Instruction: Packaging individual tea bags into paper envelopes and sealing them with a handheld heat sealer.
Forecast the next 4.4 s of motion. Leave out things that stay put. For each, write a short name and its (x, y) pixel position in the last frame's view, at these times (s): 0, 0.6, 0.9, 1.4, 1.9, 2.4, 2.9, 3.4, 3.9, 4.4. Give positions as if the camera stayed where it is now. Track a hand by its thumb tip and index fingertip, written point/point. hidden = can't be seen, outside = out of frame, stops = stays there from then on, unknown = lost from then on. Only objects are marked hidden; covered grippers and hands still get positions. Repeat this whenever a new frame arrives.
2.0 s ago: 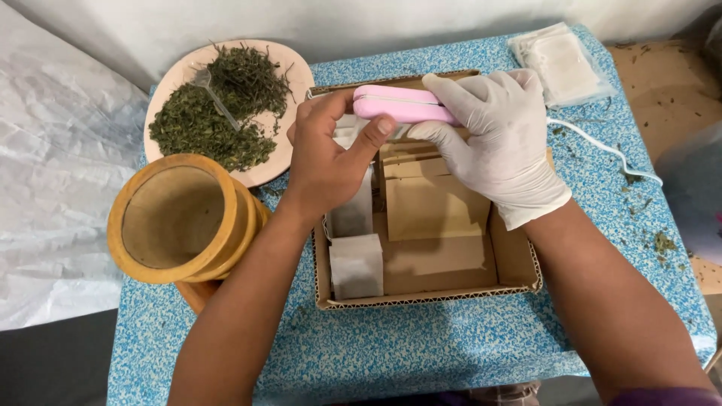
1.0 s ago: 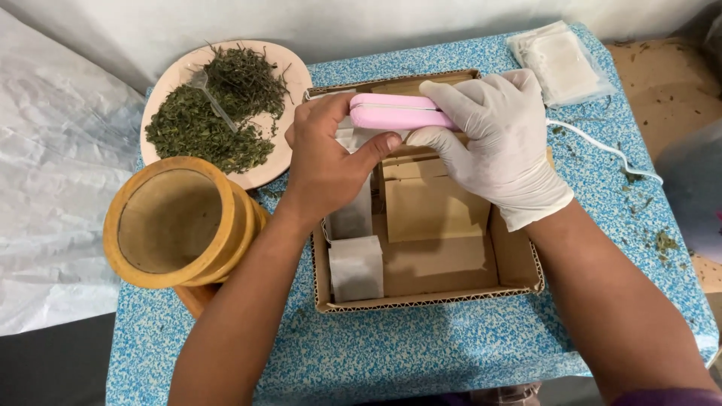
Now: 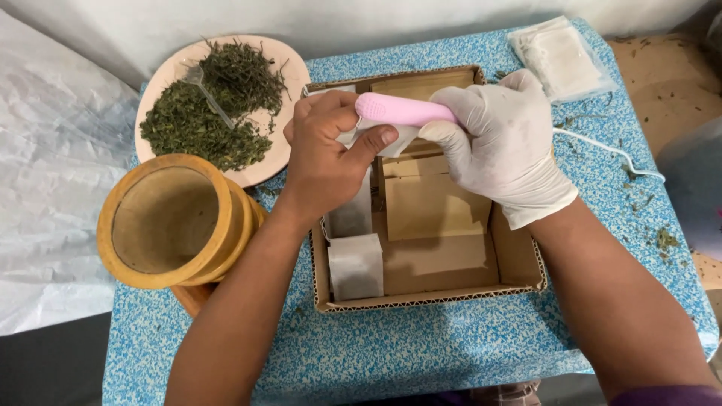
pink handheld heat sealer: (446, 115) (444, 112) (442, 110) (441, 109) (443, 109) (441, 116) (443, 115) (444, 118) (468, 127) (502, 171)
white filled tea bag: (384, 139) (383, 136) (382, 133) (378, 135) (380, 135) (382, 138) (388, 134) (386, 136) (410, 157) (427, 230)
left hand: (392, 131)/(389, 119) (395, 132)/(389, 115) (402, 135)/(389, 115) (389, 123)/(391, 105) (393, 127)/(392, 106) (403, 137)/(389, 104) (396, 125)/(394, 111) (393, 125)/(381, 135) (403, 163)/(378, 79) (427, 199)/(423, 145)
right hand: (424, 127)/(436, 112) (423, 126)/(434, 103) (426, 122)/(436, 100) (410, 134)/(429, 73) (416, 133)/(430, 84) (415, 132)/(432, 96) (431, 127)/(437, 115) (428, 128)/(432, 113) (439, 138)/(451, 125) (456, 188)/(470, 137)

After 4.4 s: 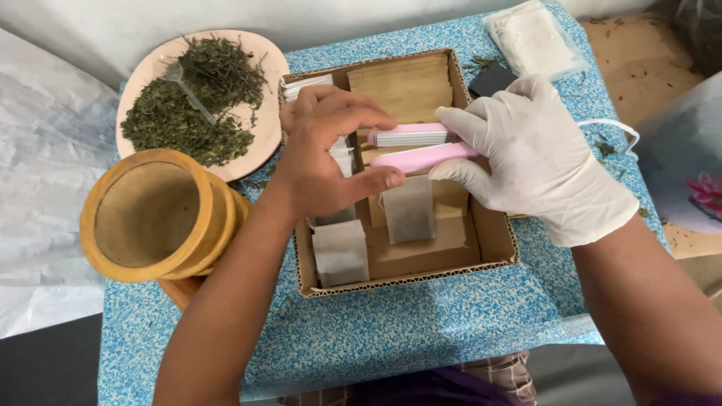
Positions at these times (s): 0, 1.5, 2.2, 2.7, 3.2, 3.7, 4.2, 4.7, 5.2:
pink handheld heat sealer: (460, 144) (673, 196) (613, 199) stops
brown paper envelope: hidden (493, 184) (552, 145) (506, 175) (511, 172) (503, 86) (371, 122) (376, 140) (377, 148)
left hand: (400, 179)/(395, 127) (500, 172)/(525, 136) (552, 99)/(557, 96) (523, 123)/(532, 133) (517, 127)/(525, 134) (447, 54)/(446, 42) (381, 177)/(393, 90) (379, 164)/(373, 103) (380, 173)/(380, 115)
right hand: (430, 168)/(441, 118) (534, 203)/(563, 178) (570, 152)/(604, 115) (544, 169)/(555, 173) (547, 168)/(561, 183) (559, 94)/(563, 64) (383, 124)/(380, 86) (387, 124)/(394, 68) (387, 134)/(384, 81)

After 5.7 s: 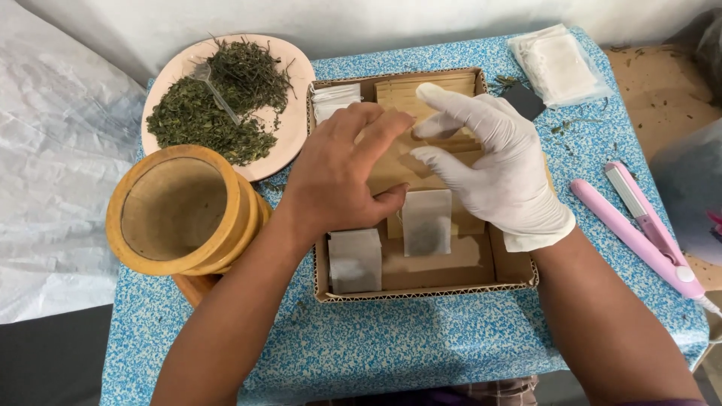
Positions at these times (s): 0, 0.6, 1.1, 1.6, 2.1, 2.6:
brown paper envelope: (400, 160) (400, 160) (401, 160) (397, 160) (396, 136) (401, 131)
left hand: (402, 182)/(406, 122) (403, 182)/(404, 128) (403, 183)/(404, 131) (409, 182)/(407, 129) (397, 173)/(385, 104) (402, 171)/(389, 100)
right hand: (417, 150)/(423, 90) (418, 147)/(425, 82) (417, 152)/(424, 83) (415, 159)/(417, 91) (432, 130)/(463, 50) (431, 129)/(464, 50)

